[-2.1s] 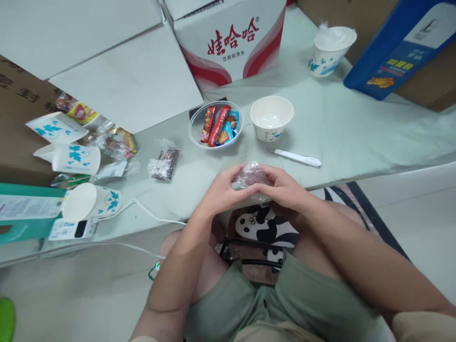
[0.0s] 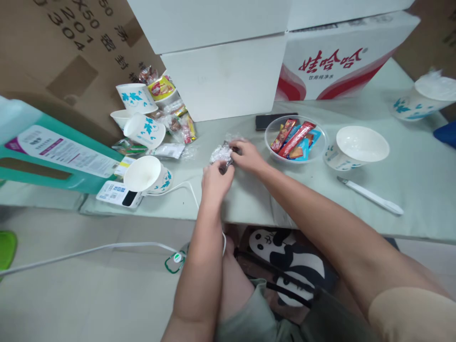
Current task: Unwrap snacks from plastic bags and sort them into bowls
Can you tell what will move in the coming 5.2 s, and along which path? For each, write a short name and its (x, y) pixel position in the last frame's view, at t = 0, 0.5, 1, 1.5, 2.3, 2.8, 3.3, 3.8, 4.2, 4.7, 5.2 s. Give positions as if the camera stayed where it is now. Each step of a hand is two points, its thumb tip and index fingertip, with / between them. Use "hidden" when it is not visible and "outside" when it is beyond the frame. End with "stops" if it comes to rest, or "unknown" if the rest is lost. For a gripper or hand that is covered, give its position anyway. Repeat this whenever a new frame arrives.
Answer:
dark brown snack packets: (224, 157) (284, 184) (307, 190) (308, 183) (298, 187) (308, 195) (313, 189) (311, 189) (297, 195) (297, 197) (301, 199)
clear plastic wrap sheet: (222, 155) (285, 180) (310, 187) (311, 180) (301, 185) (314, 194) (320, 188) (315, 187) (306, 192) (298, 187) (291, 195)
white utility knife: (372, 197) (372, 197) (370, 190) (352, 186) (383, 189) outside stops
left hand: (232, 167)/(229, 166) (285, 187)/(283, 178) (318, 190)/(309, 182) (321, 185)/(302, 170) (299, 180)/(288, 164) (309, 190)/(308, 186) (296, 183)/(296, 171) (299, 188)/(294, 185) (291, 166)/(284, 171) (284, 157)/(275, 164) (289, 183)/(284, 189)
right hand: (233, 154)/(226, 147) (303, 219)/(298, 189) (361, 191)/(357, 184) (355, 194)/(342, 194) (373, 195)/(361, 191) (330, 202)/(315, 186) (355, 198)/(347, 187) (352, 175)/(338, 178) (313, 203)/(297, 190) (304, 214)/(302, 209) (312, 218)/(309, 214)

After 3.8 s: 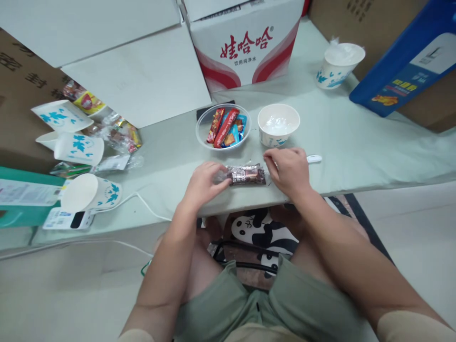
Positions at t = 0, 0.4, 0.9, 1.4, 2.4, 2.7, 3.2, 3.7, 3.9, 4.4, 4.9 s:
dark brown snack packets: (247, 175) (236, 183) (239, 185) (242, 185) (227, 133) stops
clear plastic wrap sheet: (244, 173) (235, 179) (228, 176) (224, 184) (230, 193) (230, 191) (236, 179) (245, 178) (246, 178) (247, 173) (238, 186)
left hand: (228, 177)/(226, 175) (211, 159)/(209, 165) (205, 152)/(202, 160) (218, 175)/(217, 181) (206, 177)/(207, 182) (207, 163)/(210, 176) (208, 158)/(210, 168) (216, 186)/(219, 169) (216, 183)/(219, 169) (218, 177)/(217, 171) (220, 170)/(218, 176)
right hand: (267, 155)/(262, 160) (241, 188)/(227, 179) (236, 199)/(238, 195) (242, 202)/(243, 198) (247, 146)/(236, 129) (248, 222)/(242, 178) (263, 181)/(258, 160) (283, 165)/(274, 161) (284, 175)/(272, 158) (284, 154)/(285, 160) (271, 185)/(262, 175)

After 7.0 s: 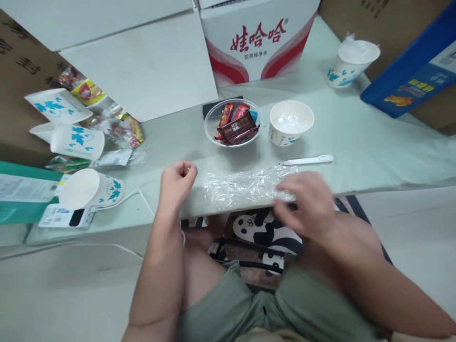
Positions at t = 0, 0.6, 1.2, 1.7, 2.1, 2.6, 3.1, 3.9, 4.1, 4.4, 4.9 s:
clear plastic wrap sheet: (242, 186) (269, 176) (258, 180) (259, 182) (263, 189) (255, 195) (272, 197) (262, 181) (262, 182) (268, 183) (258, 190)
left hand: (196, 171)/(196, 174) (221, 173)/(236, 171) (257, 179)/(253, 175) (252, 179)/(232, 177) (248, 169)/(246, 168) (232, 153)/(231, 165) (253, 181)/(254, 177) (262, 174)/(255, 155) (262, 177)/(259, 171) (249, 174)/(246, 171) (247, 184)/(250, 176)
right hand: (271, 194)/(269, 179) (268, 177)/(264, 180) (264, 175)/(258, 174) (267, 170)/(263, 173) (273, 169)/(269, 173) (275, 169)/(269, 171) (292, 170)/(285, 171) (282, 176)/(289, 175) (276, 180)/(283, 172) (289, 177)/(287, 170) (270, 200)/(272, 200)

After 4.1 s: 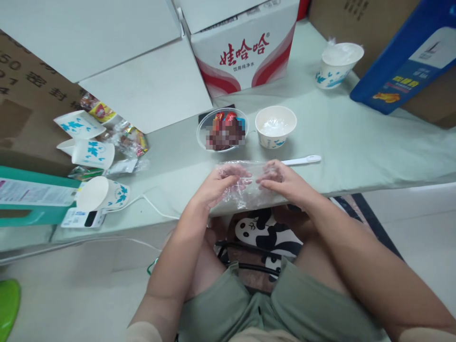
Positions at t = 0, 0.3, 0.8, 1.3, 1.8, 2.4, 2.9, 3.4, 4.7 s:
clear plastic wrap sheet: (245, 184) (249, 184) (243, 192) (247, 180) (272, 129) hidden hidden hidden hidden
yellow and red snack bars: (135, 141) (135, 141) (135, 141) (135, 141) (135, 141) (135, 141) (133, 143) (151, 147) (238, 171)
large clear plastic wrap sheet: (133, 142) (133, 142) (133, 142) (133, 142) (133, 142) (133, 142) (132, 144) (149, 149) (237, 172)
left hand: (245, 179)/(244, 174) (231, 177)/(231, 174) (234, 186)/(236, 178) (251, 182)/(250, 178) (234, 177)/(233, 172) (160, 169)/(162, 168) (129, 181)/(131, 185) (132, 173)/(134, 168) (239, 179)/(237, 168)
right hand: (258, 181)/(266, 174) (268, 178)/(269, 172) (255, 201)/(258, 201) (254, 185)/(254, 177) (278, 127)/(273, 126) (222, 116)/(221, 119) (136, 158)/(132, 135) (149, 167)/(151, 141) (285, 163)/(282, 162)

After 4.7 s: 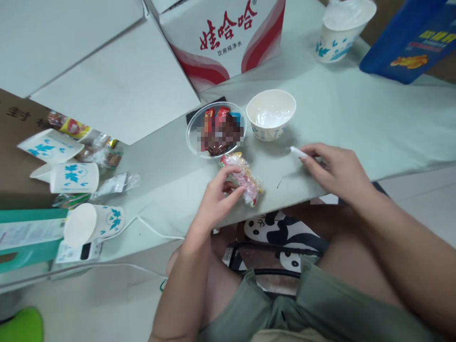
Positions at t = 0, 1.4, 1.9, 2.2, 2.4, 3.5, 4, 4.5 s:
white utility knife: (303, 157) (313, 153) stops
yellow and red snack bars: (242, 178) (242, 194) (241, 185) (241, 180) (241, 181) (246, 196) (237, 199) (239, 191)
large clear plastic wrap sheet: (242, 179) (242, 197) (243, 186) (240, 183) (240, 182) (229, 221) (238, 212) (221, 199)
left hand: (245, 187)/(241, 173) (222, 194)/(226, 187) (208, 187)/(208, 177) (215, 186)/(215, 188) (214, 189)/(213, 191) (224, 194)/(225, 193) (224, 198)/(220, 201) (204, 175)/(206, 183)
right hand: (297, 161)/(292, 160) (266, 198)/(249, 196) (274, 184)/(265, 177) (264, 178)/(262, 181) (270, 180)/(266, 182) (255, 196)/(246, 192) (249, 200)/(233, 189) (248, 199)/(233, 184)

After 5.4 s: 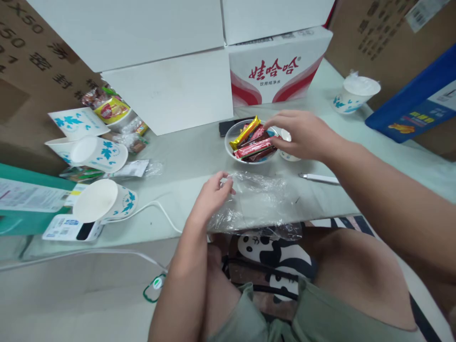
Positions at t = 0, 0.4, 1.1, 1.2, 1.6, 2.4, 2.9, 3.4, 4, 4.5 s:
large clear plastic wrap sheet: (255, 203) (260, 203) (285, 205) (280, 206) (284, 198) (292, 205) (271, 197) (270, 209) (286, 202) (271, 210)
left hand: (232, 179)/(233, 185) (236, 173)/(235, 181) (239, 168)/(230, 176) (240, 167)/(228, 173) (240, 175)/(233, 172) (231, 180)/(226, 183) (234, 187)/(229, 173) (249, 200)/(246, 185) (284, 193)/(273, 188) (278, 194)/(270, 184)
right hand: (271, 143)/(261, 136) (283, 191)/(282, 183) (314, 172)/(312, 166) (303, 179)/(302, 178) (317, 169)/(315, 172) (339, 181)/(332, 183) (305, 199)/(304, 169) (284, 199)/(277, 179) (286, 192)/(292, 196) (285, 193)/(285, 188)

